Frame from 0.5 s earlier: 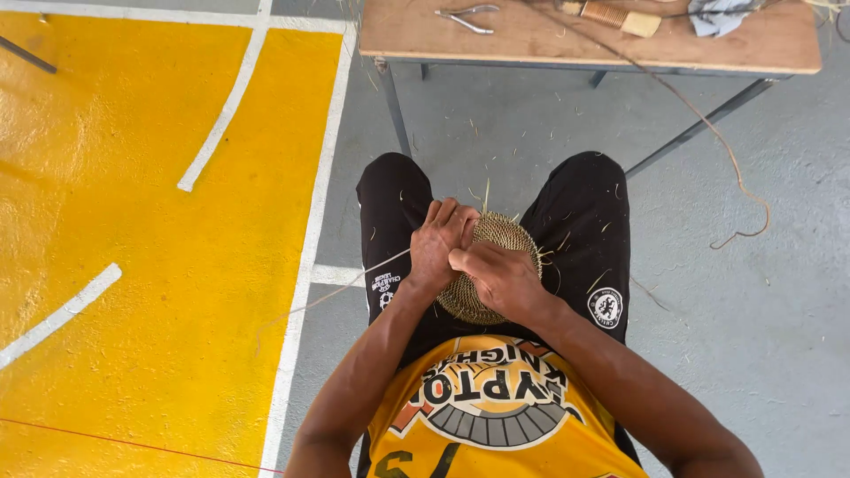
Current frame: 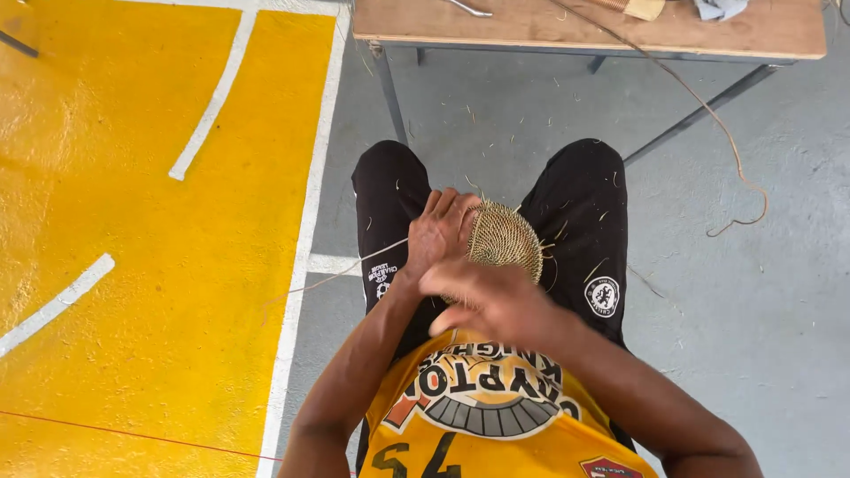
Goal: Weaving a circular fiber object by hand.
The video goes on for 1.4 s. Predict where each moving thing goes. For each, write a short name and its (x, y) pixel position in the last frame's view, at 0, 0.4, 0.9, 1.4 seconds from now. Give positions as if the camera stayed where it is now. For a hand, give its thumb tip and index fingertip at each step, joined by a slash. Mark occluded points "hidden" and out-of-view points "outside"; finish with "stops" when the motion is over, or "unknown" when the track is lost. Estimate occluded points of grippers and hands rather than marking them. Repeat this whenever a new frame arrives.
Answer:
round woven fiber basket: (494, 255) (490, 266) (489, 265) (487, 272)
thin pale weaving strand: (471, 239) (460, 285) (479, 280) (485, 279)
left hand: (475, 218)/(476, 205) (479, 224)/(483, 211) (478, 229)/(492, 213) (475, 233)/(489, 216)
right hand: (433, 328)/(427, 290) (497, 208)/(493, 203) (500, 203)/(496, 196) (514, 211)/(509, 201)

